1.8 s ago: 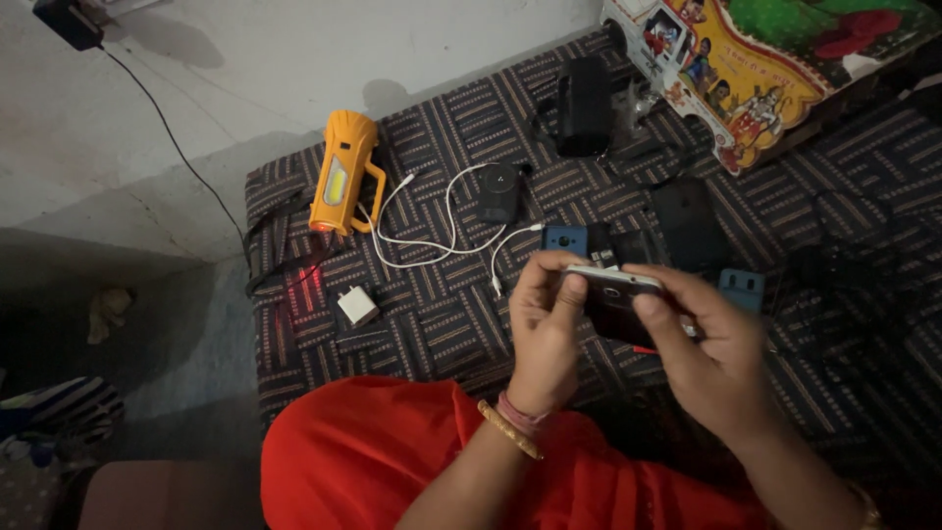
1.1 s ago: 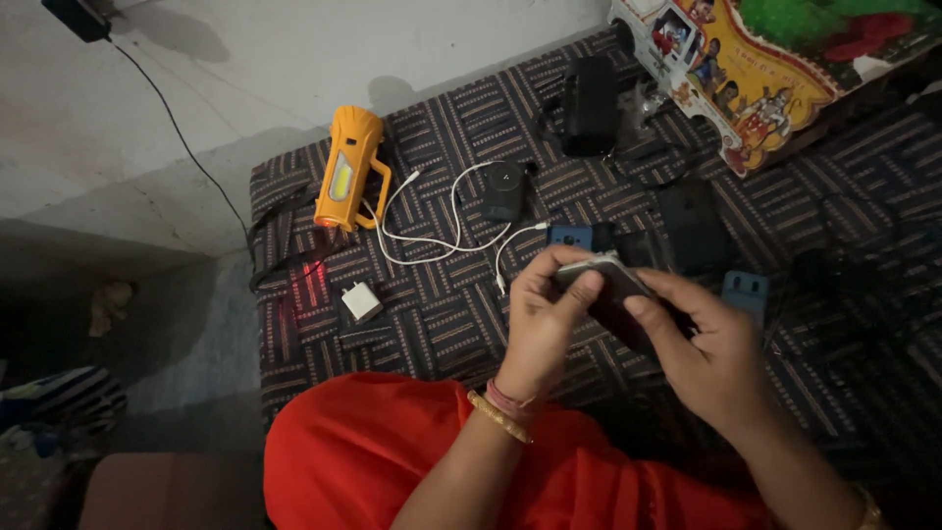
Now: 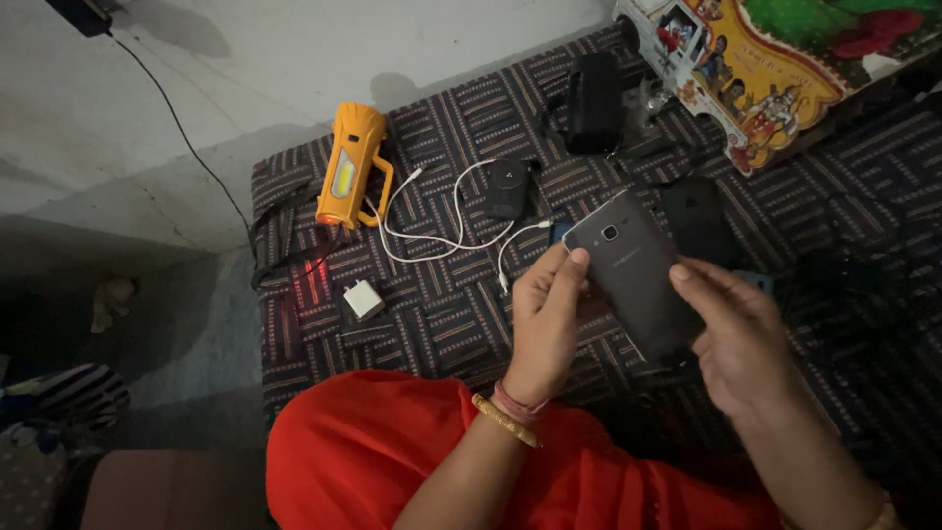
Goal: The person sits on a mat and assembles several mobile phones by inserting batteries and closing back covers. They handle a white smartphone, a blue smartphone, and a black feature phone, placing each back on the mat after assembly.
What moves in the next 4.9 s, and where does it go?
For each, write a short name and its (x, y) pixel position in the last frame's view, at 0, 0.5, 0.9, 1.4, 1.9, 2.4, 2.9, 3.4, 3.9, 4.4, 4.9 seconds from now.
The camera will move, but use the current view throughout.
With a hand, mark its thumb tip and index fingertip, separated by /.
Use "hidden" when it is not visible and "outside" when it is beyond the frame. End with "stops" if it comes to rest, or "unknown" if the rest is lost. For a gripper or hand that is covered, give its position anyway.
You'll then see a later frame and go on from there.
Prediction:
grey Samsung smartphone: (637, 274) (650, 274) (658, 281) (634, 302) (640, 300) (613, 283) (604, 283) (583, 301) (582, 302) (572, 302) (548, 299)
left hand: (575, 255)/(608, 259) (624, 275)/(645, 267) (629, 274)/(638, 238) (605, 285)/(604, 273) (600, 286)/(607, 273) (564, 260)/(589, 273) (562, 267)/(580, 266) (561, 257)/(615, 243) (566, 274)/(617, 253) (552, 270)/(605, 249) (531, 267)/(555, 264)
right hand: (681, 271)/(662, 263) (688, 268)/(660, 266) (693, 272)/(666, 276) (684, 278)/(638, 288) (651, 320)/(662, 287) (644, 317)/(658, 288) (648, 326)/(662, 304) (627, 336)/(608, 318) (618, 335)/(607, 326) (613, 343)/(623, 318) (574, 356)/(583, 298)

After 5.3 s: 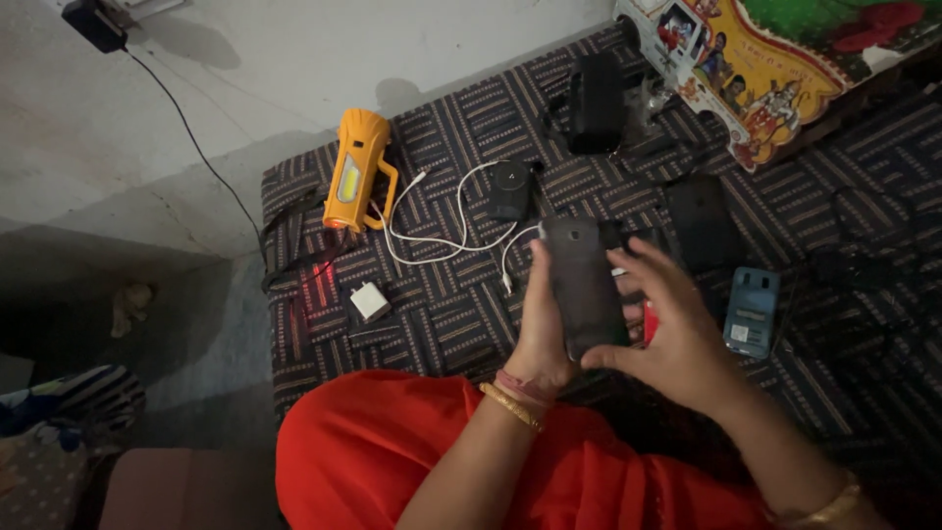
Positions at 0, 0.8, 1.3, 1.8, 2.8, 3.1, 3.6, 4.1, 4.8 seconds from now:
grey Samsung smartphone: (584, 289) (597, 293) (572, 278) (570, 278) (607, 266) (719, 216) (573, 269) (593, 269) (614, 258)
blue phone case: (587, 232) (587, 232) (587, 232) (587, 232) (587, 232) (587, 232) (587, 232) (587, 232) (571, 205)
left hand: (528, 240)/(620, 253) (552, 248)/(632, 256) (569, 252)/(563, 245) (557, 249)/(554, 238) (544, 241)/(578, 241) (531, 246)/(550, 237) (541, 253)/(587, 259) (566, 249)/(593, 254) (578, 252)/(570, 246)
right hand: (585, 361)/(614, 256) (595, 343)/(633, 236) (601, 315)/(592, 304) (598, 321)/(590, 296) (646, 286)/(637, 285) (744, 239)/(735, 227) (577, 331)/(579, 306) (624, 299)/(612, 299) (639, 293)/(642, 285)

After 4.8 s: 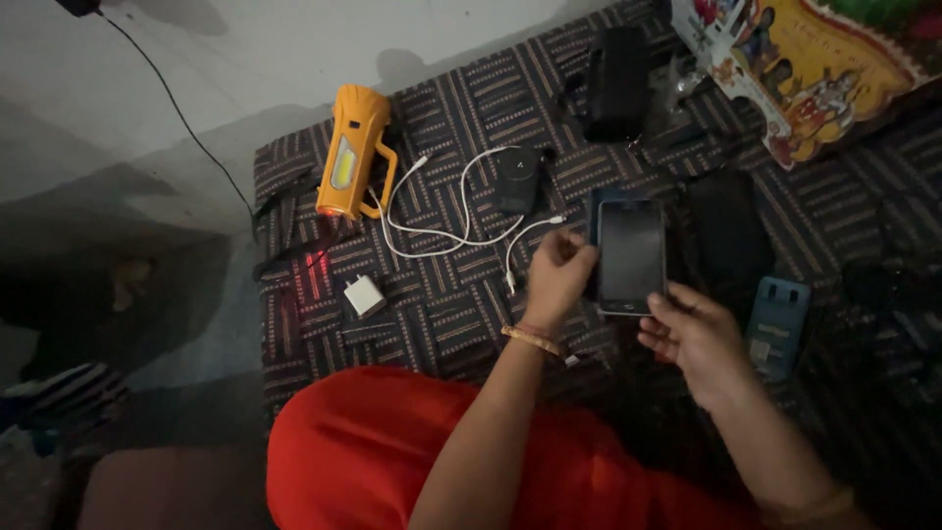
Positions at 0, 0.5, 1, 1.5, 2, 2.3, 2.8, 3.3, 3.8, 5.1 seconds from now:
grey Samsung smartphone: (630, 256) (610, 237) (685, 232) (619, 255) (610, 259) (614, 263) (611, 263) (608, 266) (607, 266) (567, 267)
left hand: (590, 248)/(582, 239) (527, 213)/(610, 211) (511, 225)/(605, 216) (516, 225)/(607, 220) (519, 229)/(615, 224) (515, 229)/(617, 222) (527, 234)/(621, 232) (528, 237)/(622, 233) (531, 239)/(629, 242) (504, 234)/(607, 225)
right hand: (655, 298)/(658, 286) (649, 294)/(643, 269) (705, 300)/(684, 276) (671, 322)/(671, 289) (663, 323)/(663, 292) (676, 318)/(668, 289) (663, 325)/(657, 294) (655, 331)/(648, 300) (648, 332)/(645, 297) (605, 378)/(630, 308)

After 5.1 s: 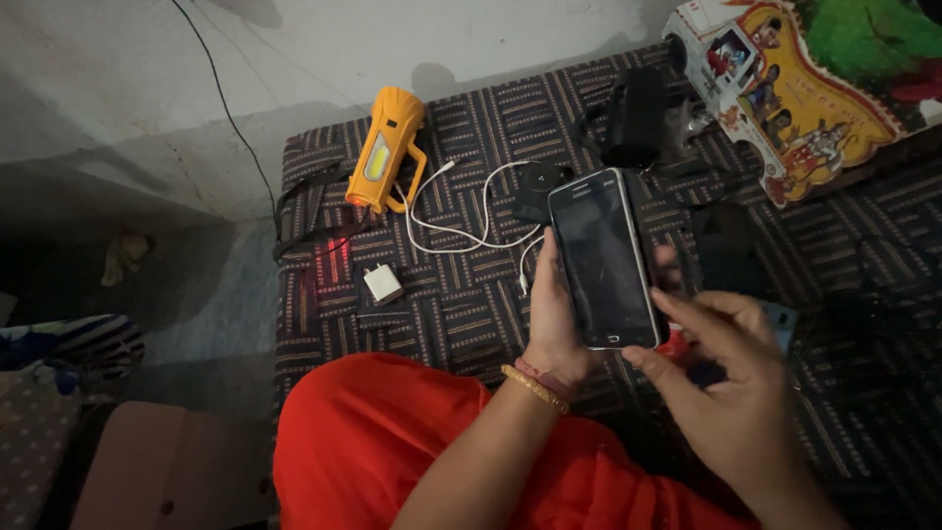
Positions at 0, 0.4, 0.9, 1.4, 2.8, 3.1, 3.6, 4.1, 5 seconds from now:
grey Samsung smartphone: (603, 259) (608, 260) (610, 270) (612, 272) (671, 313) (668, 319) (664, 322) (660, 334) (659, 328)
blue phone case: (640, 253) (646, 255) (655, 272) (656, 274) (729, 319) (724, 319) (721, 308) (673, 271) (668, 274)
left hand: (545, 229)/(639, 228) (545, 229)/(641, 226) (557, 227)/(653, 249) (559, 228)/(651, 251) (614, 249)/(678, 264) (622, 252)/(679, 267) (674, 302)/(683, 279) stops
right hand: (633, 358)/(661, 295) (651, 343)/(629, 320) (637, 360)/(630, 388) (638, 360)/(636, 397) (683, 339)/(654, 349) (682, 337)/(654, 355) (683, 339)/(661, 350) (675, 342)/(661, 361) (681, 339)/(671, 359)

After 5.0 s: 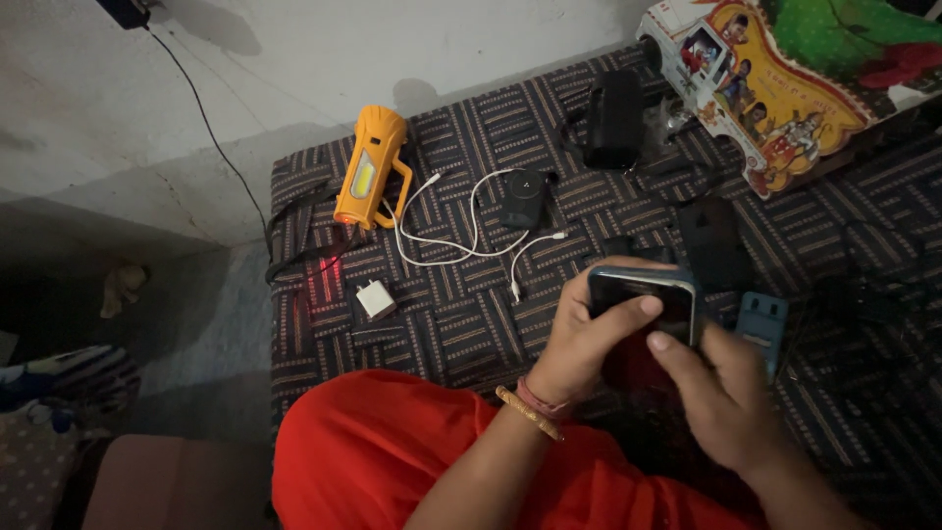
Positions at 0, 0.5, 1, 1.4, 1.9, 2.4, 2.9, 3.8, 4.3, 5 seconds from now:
grey Samsung smartphone: (642, 328) (654, 323) (670, 310) (674, 313) (672, 317) (698, 297) (751, 264) (738, 250) (653, 256) (730, 265)
blue phone case: (648, 274) (657, 289) (668, 299) (670, 304) (672, 310) (681, 267) (741, 241) (738, 250) (639, 251) (706, 327)
left hand: (652, 303)/(666, 276) (670, 313)/(680, 294) (685, 322)/(693, 296) (688, 324)/(699, 300) (689, 327)/(698, 309) (674, 311)/(680, 291) (658, 300)/(662, 276) (662, 294)/(662, 280) (628, 279)/(658, 245) (662, 295)/(723, 322)
right hand: (666, 338)/(658, 358) (697, 311)/(693, 276) (709, 311)/(717, 282) (709, 314)/(716, 288) (708, 314)/(714, 297) (763, 285)/(765, 276) (849, 260)/(843, 267) (717, 275)/(709, 266) (640, 327)/(672, 250) (707, 297)/(772, 211)

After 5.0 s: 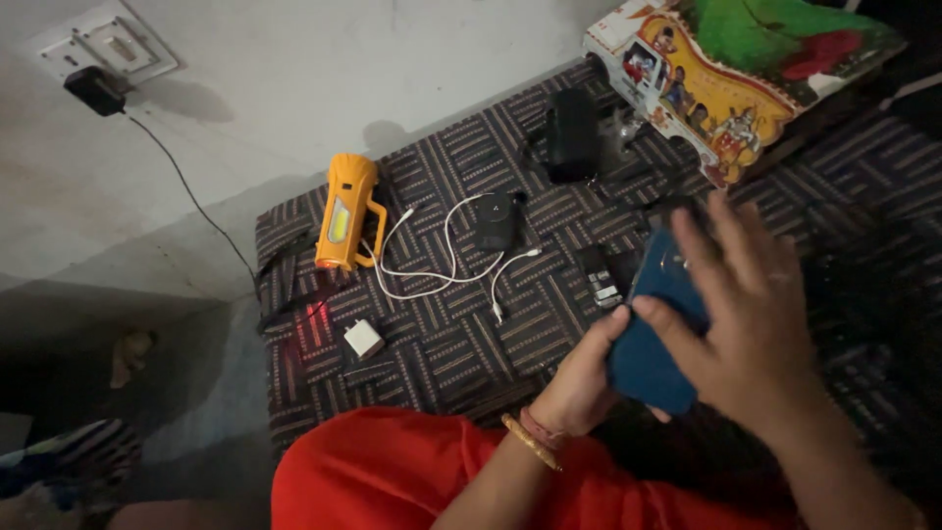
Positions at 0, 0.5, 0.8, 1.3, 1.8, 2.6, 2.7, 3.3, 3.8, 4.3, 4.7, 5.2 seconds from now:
grey Samsung smartphone: (671, 266) (688, 274) (687, 276) (728, 308) (721, 322) (631, 349) (628, 343) (545, 292) (547, 299) (619, 262) (731, 251) (750, 239)
blue phone case: (659, 327) (690, 325) (683, 327) (708, 350) (703, 363) (610, 344) (606, 339) (534, 293) (532, 308) (616, 265) (728, 254) (747, 242)
left hand: (618, 302)/(683, 319) (664, 332)/(676, 321) (662, 331)/(670, 325) (682, 354)/(679, 363) (678, 328)/(682, 355) (637, 325)/(647, 385) (632, 321)/(649, 375) (518, 270)/(579, 271) (499, 281)/(555, 263) (524, 277)/(551, 257) (530, 278)/(558, 258) (535, 278)/(561, 262)
right hand: (649, 300)/(691, 214) (716, 272)/(689, 293) (719, 271)/(688, 288) (821, 239)/(678, 263) (765, 262)/(680, 285) (660, 302)/(651, 280) (649, 294)/(643, 270) (579, 343)/(588, 304) (589, 334)/(578, 337) (664, 296)/(658, 304) (754, 283)/(747, 282) (777, 273)/(770, 277)

